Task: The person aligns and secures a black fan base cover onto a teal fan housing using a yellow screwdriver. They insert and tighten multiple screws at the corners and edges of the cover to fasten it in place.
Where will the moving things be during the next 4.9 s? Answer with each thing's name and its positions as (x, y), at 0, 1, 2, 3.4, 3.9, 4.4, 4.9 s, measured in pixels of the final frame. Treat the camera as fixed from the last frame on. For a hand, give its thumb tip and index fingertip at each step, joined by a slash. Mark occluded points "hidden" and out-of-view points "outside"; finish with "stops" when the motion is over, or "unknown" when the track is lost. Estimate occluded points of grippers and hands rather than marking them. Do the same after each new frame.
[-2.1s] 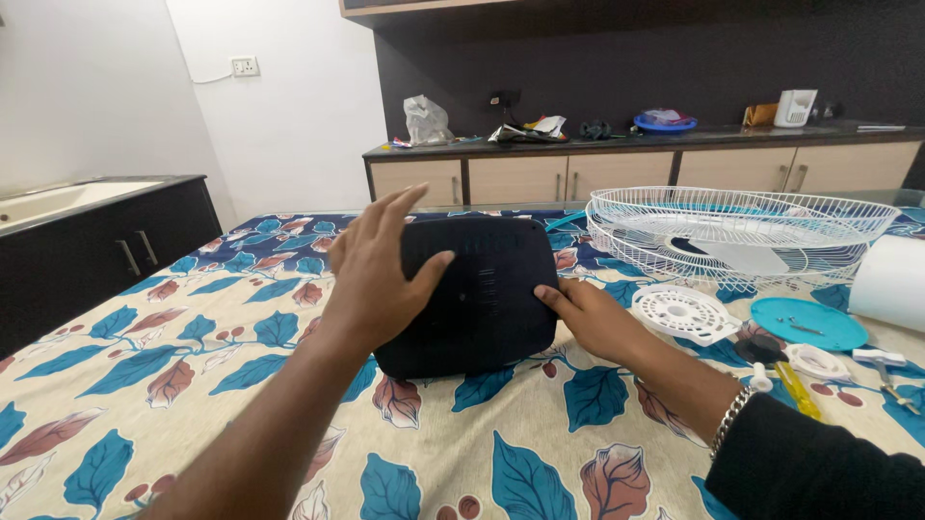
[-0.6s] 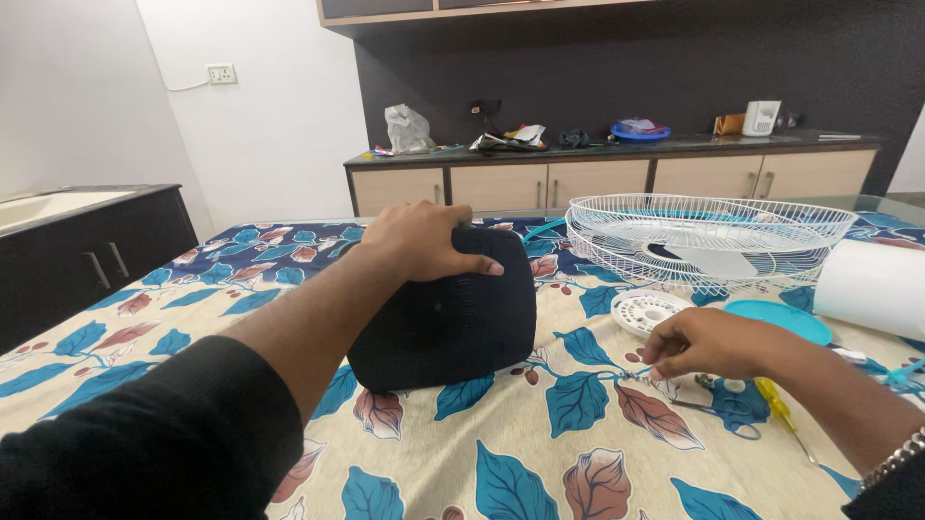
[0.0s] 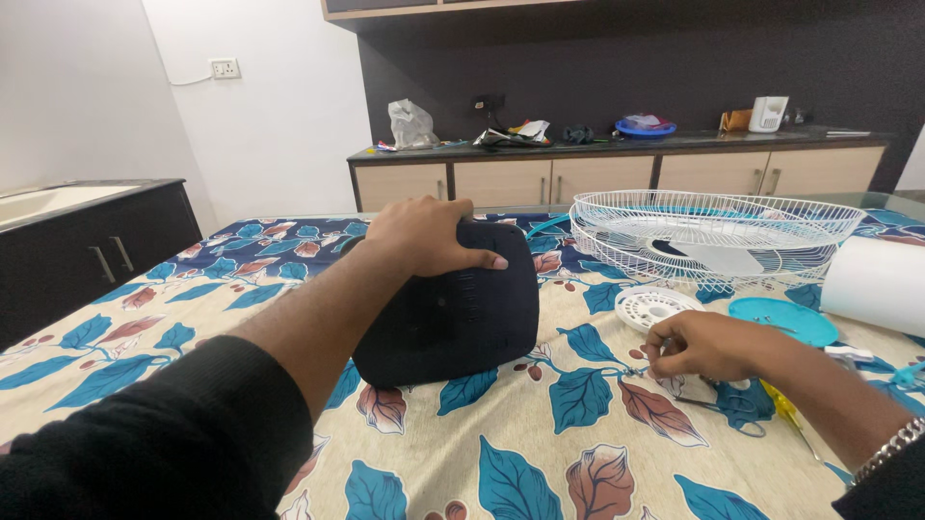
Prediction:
small silver screw: hidden (557, 383) (547, 288) (512, 233) (514, 232) (521, 237) (521, 237)
left hand: (503, 271)/(461, 229) (510, 263)/(462, 231) (513, 266)/(466, 232) (512, 266)/(464, 236) (513, 265)/(465, 235) (513, 268)/(481, 233) (523, 275)/(520, 231)
right hand: (651, 376)/(659, 373) (563, 395)/(559, 383) (555, 290)/(554, 292) (517, 233)/(513, 232) (519, 235)/(530, 239) (619, 267)/(632, 279) (740, 368)/(791, 373)

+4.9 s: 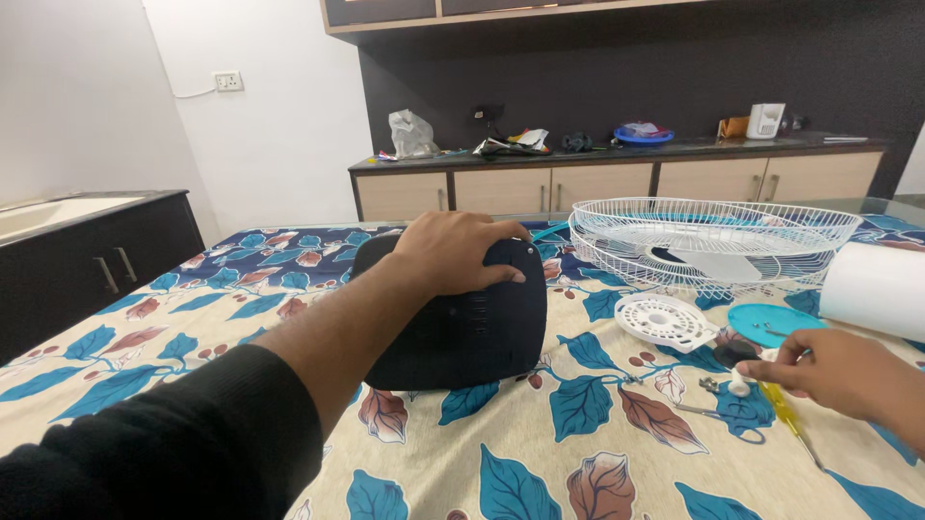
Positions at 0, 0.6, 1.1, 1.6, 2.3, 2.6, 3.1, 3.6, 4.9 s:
yellow screwdriver: (785, 412) (786, 414) (785, 413) (760, 352) (556, 263) (554, 262) (545, 265) (546, 264) hidden
right hand: (740, 374)/(790, 379) (762, 388)/(791, 385) (763, 384)/(781, 379) (755, 327)/(755, 330) (570, 283)/(565, 244) (567, 286)/(556, 244) (558, 289)/(548, 252) (557, 284)/(547, 254) (532, 300)/(518, 262)

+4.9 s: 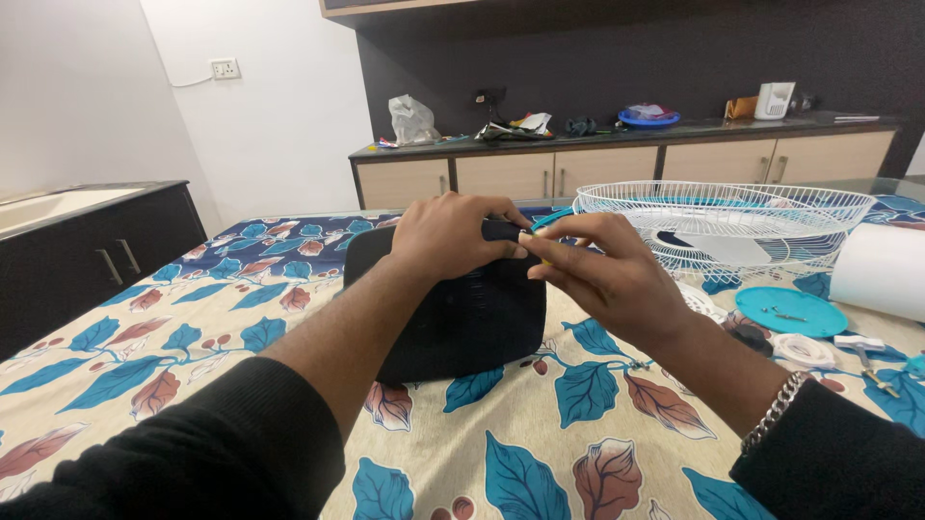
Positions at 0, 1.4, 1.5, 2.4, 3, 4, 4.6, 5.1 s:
yellow screwdriver: hidden hidden (537, 239) (556, 240) (568, 241) (557, 241) (559, 244) (561, 253)
right hand: (535, 284)/(521, 245) (542, 265)/(513, 248) (549, 266)/(514, 251) (536, 259)/(526, 229) (573, 259)/(586, 246) (556, 257)/(581, 242) (550, 259)/(583, 260) (559, 251)/(546, 270)

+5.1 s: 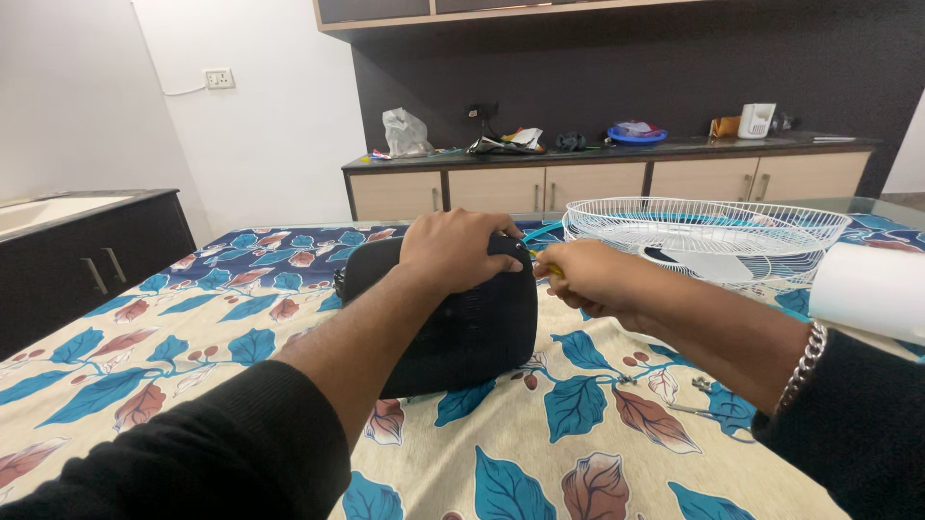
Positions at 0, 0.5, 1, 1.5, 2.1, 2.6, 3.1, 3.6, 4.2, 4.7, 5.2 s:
yellow screwdriver: (554, 269) (542, 252) (544, 252) (545, 252) hidden hidden hidden (564, 251) (630, 304) (653, 357) (648, 356)
left hand: (517, 273)/(510, 236) (518, 270)/(513, 234) (516, 272)/(513, 236) (518, 271)/(513, 235) (518, 272)/(513, 236) (520, 273)/(513, 237) (517, 271)/(514, 235) (515, 269)/(507, 237) (519, 262)/(519, 247) (515, 264)/(511, 246) (513, 212)/(507, 185)
right hand: (552, 267)/(539, 285) (545, 269)/(566, 259) (545, 259)/(544, 276) (555, 271)/(574, 256) (546, 289)/(534, 277) (542, 260)/(552, 272) (551, 274)/(569, 302) (535, 234)/(518, 237) (592, 265)/(586, 292) (636, 386)/(638, 369) (637, 378)/(644, 375)

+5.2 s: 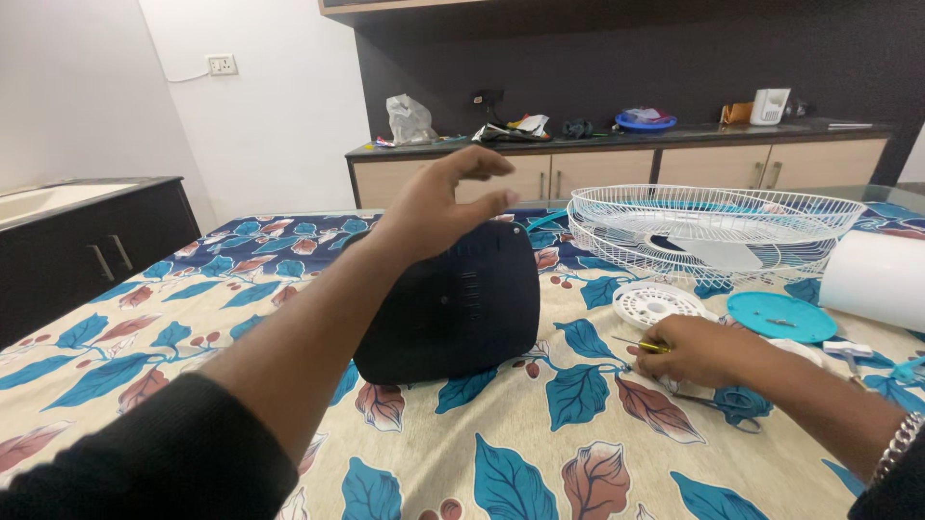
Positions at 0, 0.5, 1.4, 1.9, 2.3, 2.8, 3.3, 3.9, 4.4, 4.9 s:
yellow screwdriver: (650, 345) (643, 316) (523, 311) (410, 252) (400, 244) (399, 243) (404, 250) (443, 268) (429, 279) (422, 277)
small silver screw: hidden (616, 335) (483, 332) (369, 269) (360, 270) hidden hidden (370, 256) stops
left hand: (512, 200)/(506, 172) (345, 294)/(308, 252) (370, 270)/(361, 236) (366, 279)/(352, 245) (369, 283)/(354, 242) (371, 286)/(358, 243) (372, 284)/(359, 244) (380, 277)/(359, 239) (375, 266)/(360, 239) (378, 267)/(362, 240)
right hand: (640, 367)/(646, 364) (613, 335)/(622, 335) (499, 326)/(489, 324) (381, 265)/(374, 262) (372, 261)/(367, 261) (375, 255)/(372, 255) (374, 261)/(399, 264) (437, 293)/(413, 251) (425, 291)/(425, 267) (413, 286)/(413, 258)

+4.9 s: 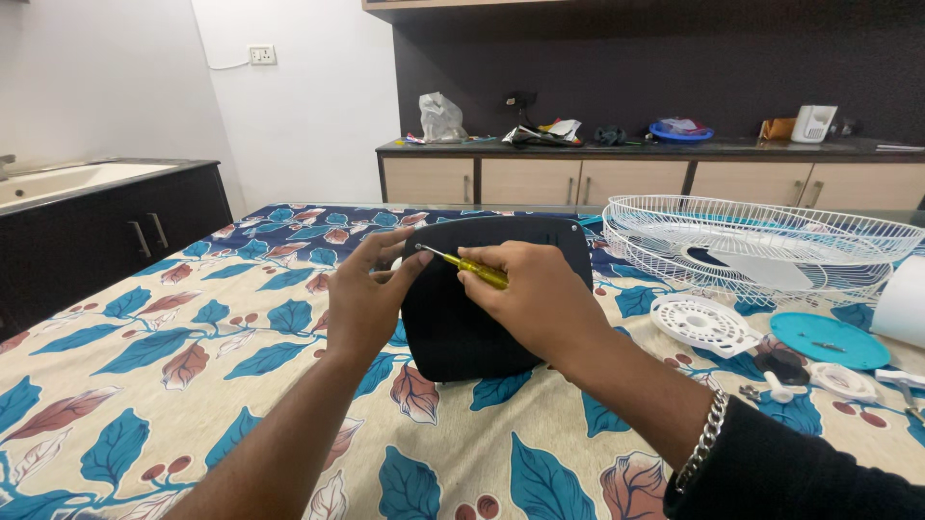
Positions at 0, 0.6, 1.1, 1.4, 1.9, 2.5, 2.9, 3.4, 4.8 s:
yellow screwdriver: (471, 269) (466, 259) (430, 256) (429, 256) (427, 255) (425, 254) hidden hidden hidden
left hand: (425, 256)/(409, 228) (426, 254)/(416, 221) (419, 255)/(420, 244) (406, 260)/(411, 250) (417, 260)/(417, 227) (414, 256)/(411, 230) (416, 254)/(412, 233) (412, 261)/(410, 246) (417, 269)/(415, 227)
right hand: (462, 277)/(462, 249) (455, 270)/(457, 237) (412, 267)/(422, 234) (419, 294)/(386, 258) (425, 299)/(392, 268) (431, 280)/(399, 257) (430, 282)/(394, 254) (431, 281)/(398, 255) (435, 295)/(391, 281)

